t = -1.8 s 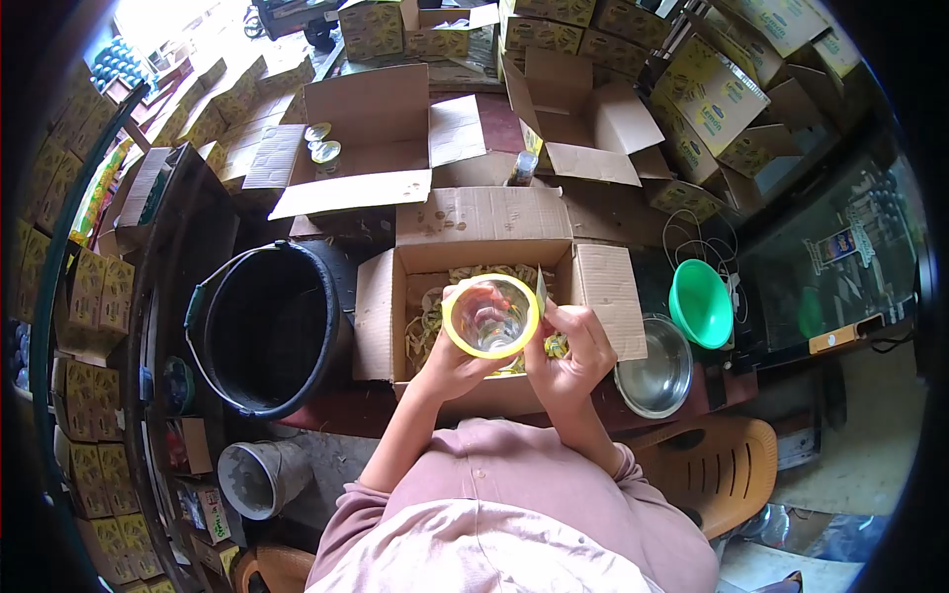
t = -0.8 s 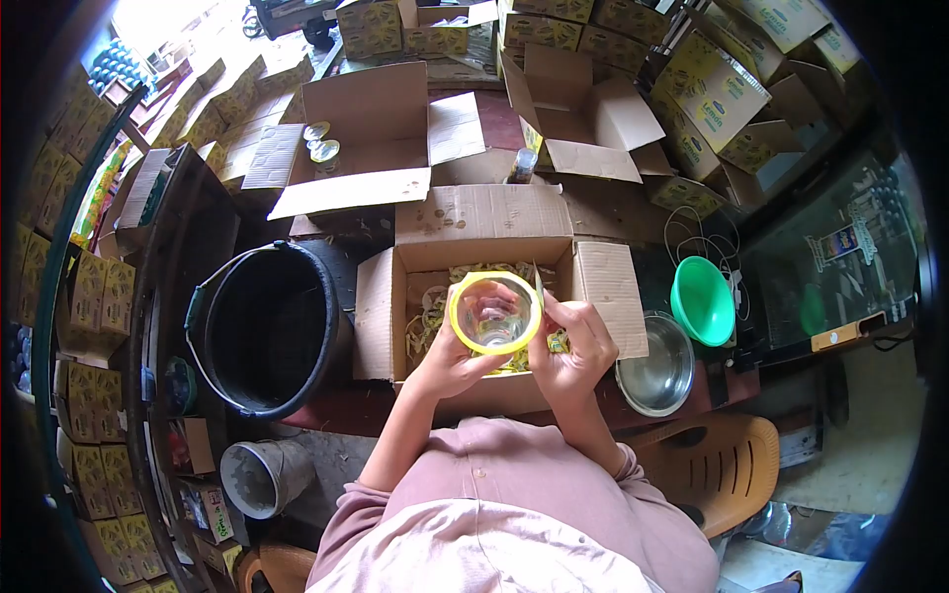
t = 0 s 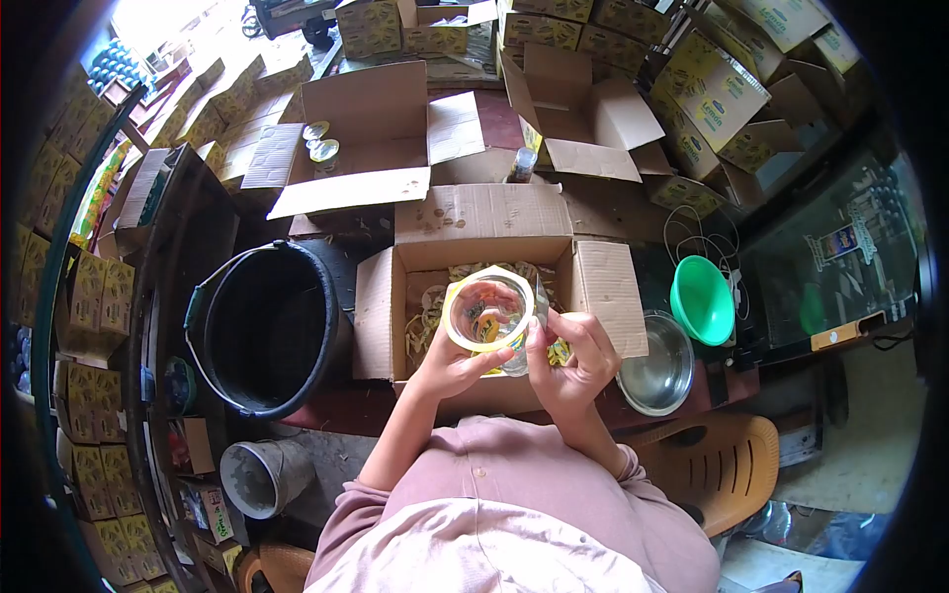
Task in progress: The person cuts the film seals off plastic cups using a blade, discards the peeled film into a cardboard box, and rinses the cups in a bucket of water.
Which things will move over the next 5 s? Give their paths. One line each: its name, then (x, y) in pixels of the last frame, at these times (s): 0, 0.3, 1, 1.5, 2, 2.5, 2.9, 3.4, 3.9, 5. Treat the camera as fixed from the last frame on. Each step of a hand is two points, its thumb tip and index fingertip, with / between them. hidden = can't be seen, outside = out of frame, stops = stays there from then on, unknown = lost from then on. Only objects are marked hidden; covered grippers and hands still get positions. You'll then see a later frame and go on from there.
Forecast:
flat metal blade: (541, 302) (541, 296) (545, 295) (547, 293) (542, 306) (536, 298) (533, 302) (529, 297) (522, 296) (531, 303)
left hand: (516, 354)/(492, 283) (515, 355)/(497, 286) (514, 359)/(504, 291) (504, 361)/(500, 293) (515, 355)/(498, 287) (523, 360)/(493, 290) (516, 360)/(487, 294) (511, 372)/(490, 302) (504, 371)/(492, 308) (512, 343)/(484, 280)

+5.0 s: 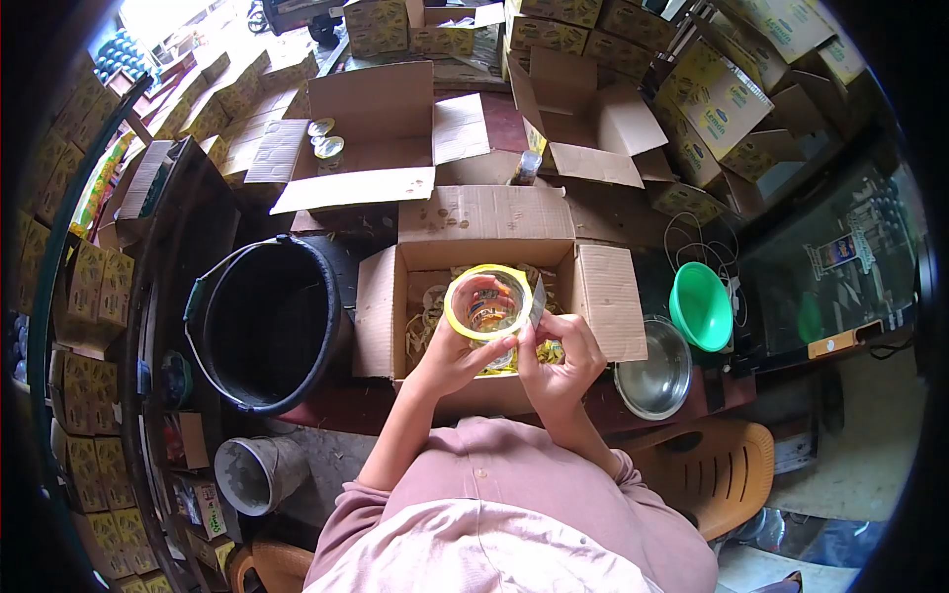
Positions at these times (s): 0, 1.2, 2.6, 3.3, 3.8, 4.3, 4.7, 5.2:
clear plastic cup with yellow rim: (489, 310) (493, 312) (494, 315) (502, 326) (497, 315) (495, 316) (503, 331) (498, 323)
left hand: (517, 342)/(490, 280) (516, 343)/(491, 281) (522, 354)/(489, 290) (513, 367)/(496, 291) (508, 352)/(502, 290) (519, 359)/(503, 289) (512, 371)/(513, 308) (511, 362)/(496, 294)

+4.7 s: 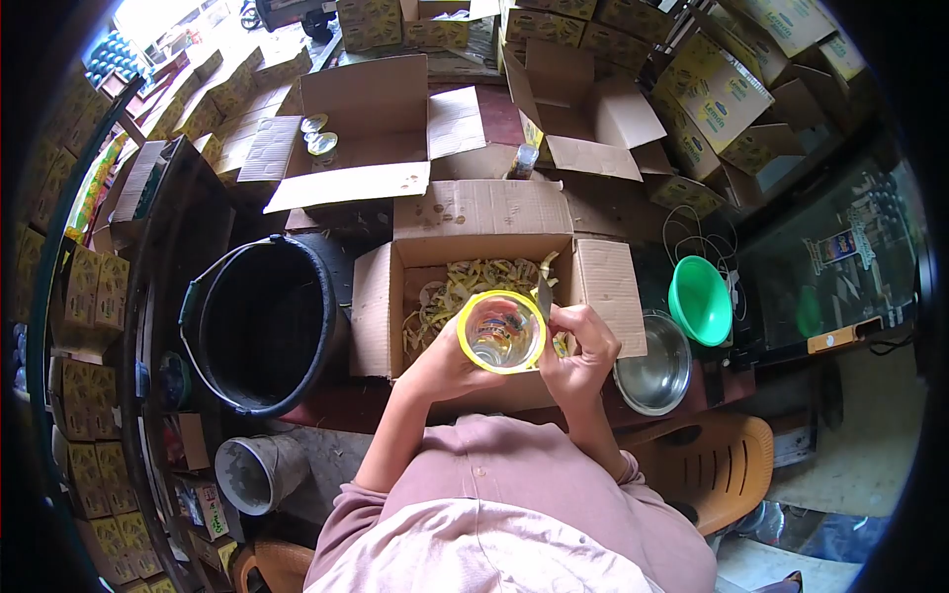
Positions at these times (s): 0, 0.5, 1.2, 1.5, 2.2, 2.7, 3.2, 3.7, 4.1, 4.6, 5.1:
clear plastic cup with yellow rim: (501, 332) (495, 323) (493, 316) (495, 317) (498, 322) (493, 317) (497, 319) (482, 327) (474, 321) (376, 312) (240, 332)
flat metal blade: (544, 298) (549, 307) (547, 306) (549, 307) (547, 298) (544, 300) (544, 297) (547, 282) (549, 318) (570, 363) (571, 401)
left hand: (510, 372)/(510, 308) (510, 363)/(494, 294) (506, 350)/(497, 282) (512, 351)/(500, 282) (511, 358)/(504, 297) (507, 354)/(503, 296) (505, 357)/(505, 298) (483, 339)/(492, 291) (448, 300)/(476, 275) (331, 306)/(354, 278) (233, 341)/(240, 318)
right hand: (542, 326)/(549, 315) (538, 332)/(547, 321) (536, 328)/(543, 316) (542, 328)/(551, 323) (541, 324)/(550, 314) (537, 326)/(545, 310) (539, 323)/(547, 307) (550, 302)/(562, 270) (550, 334)/(563, 299) (567, 367)/(590, 346) (567, 404)/(588, 387)

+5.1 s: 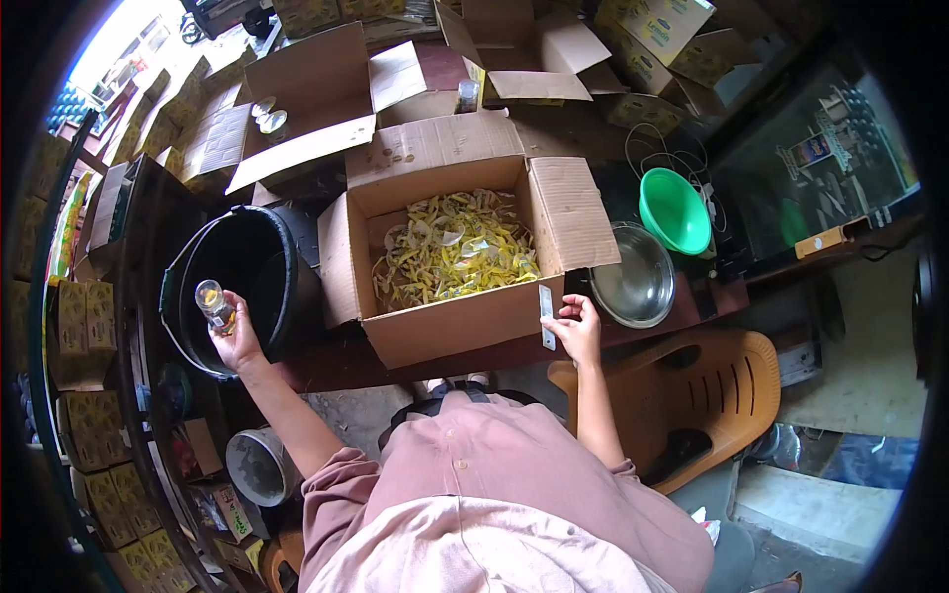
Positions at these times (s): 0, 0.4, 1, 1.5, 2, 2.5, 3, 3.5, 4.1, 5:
clear plastic cup with yellow rim: (216, 308) (224, 308) (222, 306) (228, 304) (227, 286) (235, 283) (257, 243) (469, 66) (473, 97) (465, 93)
flat metal blade: (547, 316) (613, 281) hidden hidden hidden hidden hidden hidden hidden hidden
left hand: (212, 318)/(215, 295) (211, 321)/(215, 297) (204, 327)/(212, 297) (208, 322)/(212, 296) (209, 303)/(212, 283) (216, 305)/(241, 274) (174, 357)/(177, 339) unknown
right hand: (543, 319)/(563, 300) (611, 283)/(632, 275) (598, 267)/(613, 258) (599, 266)/(612, 260) (627, 234)/(639, 228) (241, 295)/(222, 249) (279, 259)/(259, 206) (472, 61)/(492, 29) (466, 101)/(477, 72) (457, 89)/(480, 71)

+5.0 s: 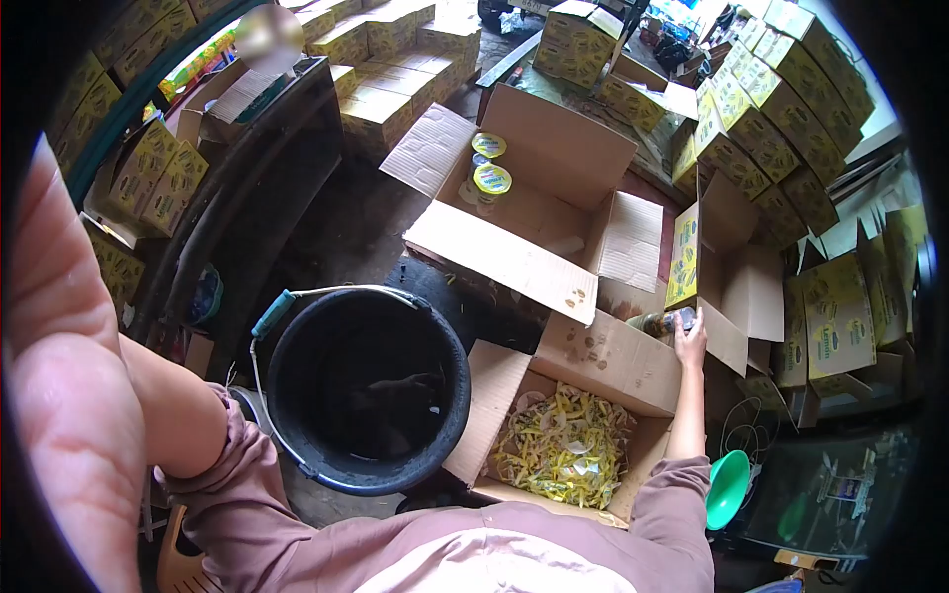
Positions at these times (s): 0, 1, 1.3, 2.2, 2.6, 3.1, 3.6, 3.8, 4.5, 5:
flat metal blade: hidden hidden hidden hidden hidden hidden hidden (673, 549) (416, 462) (382, 455)
plastic cup with yellow lemon film seal: (489, 188) (488, 181) (496, 188) (363, 416) (351, 402) (355, 405) (354, 406) (364, 406) (380, 418) (383, 420)
right hand: (676, 316)/(700, 307) (482, 201)/(520, 158) (488, 194)/(523, 161) (433, 430)/(440, 414) (519, 511)/(560, 492) (647, 532)/(649, 534) (658, 531)/(657, 531) (682, 547)/(681, 544) (439, 478)/(429, 455) (413, 474)/(391, 458)

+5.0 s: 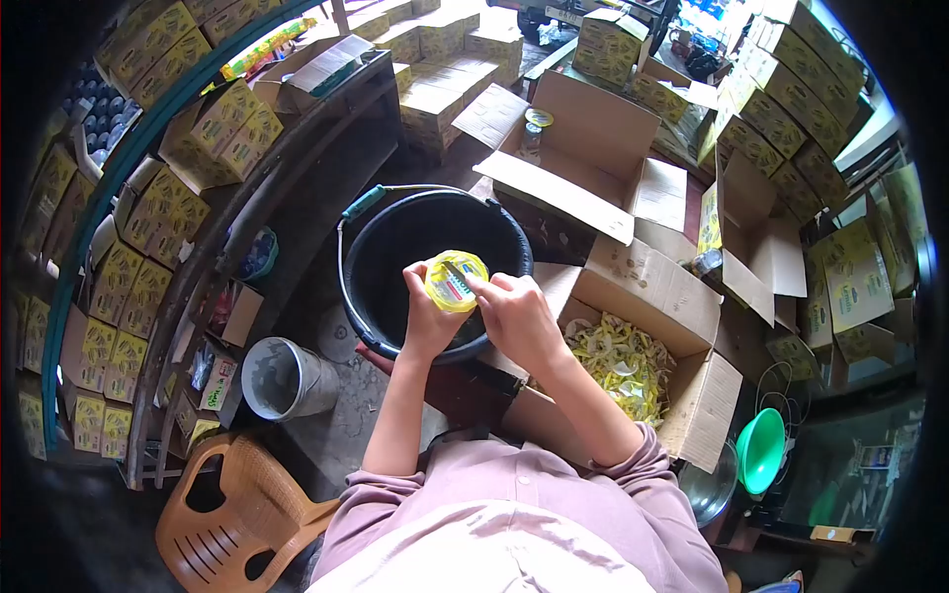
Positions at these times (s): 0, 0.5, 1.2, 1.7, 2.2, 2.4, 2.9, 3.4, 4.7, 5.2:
flat metal blade: (463, 277) (463, 276) (492, 280) (465, 281) (467, 283) (467, 283) (512, 262) (584, 320) (608, 350) (612, 352)
plastic cup with yellow lemon film seal: (455, 283) (458, 283) (460, 284) (463, 289) (466, 290) (468, 290) (455, 284) (415, 291) (393, 262) (399, 266)
left hand: (479, 300)/(434, 267) (481, 301)/(437, 267) (480, 307)/(444, 261) (481, 318)/(456, 265) (481, 319)/(458, 266) (482, 318)/(460, 268) (467, 300)/(437, 264) (435, 302)/(433, 260) (410, 273)/(417, 243) (413, 278)/(420, 248)
right hand: (487, 301)/(471, 279) (484, 303)/(471, 283) (536, 300)/(512, 283) (508, 295)/(476, 284) (517, 291)/(487, 287) (507, 291)/(480, 290) (554, 268)/(530, 264) (597, 341)/(594, 320) (614, 369)/(617, 352) (618, 371)/(622, 353)

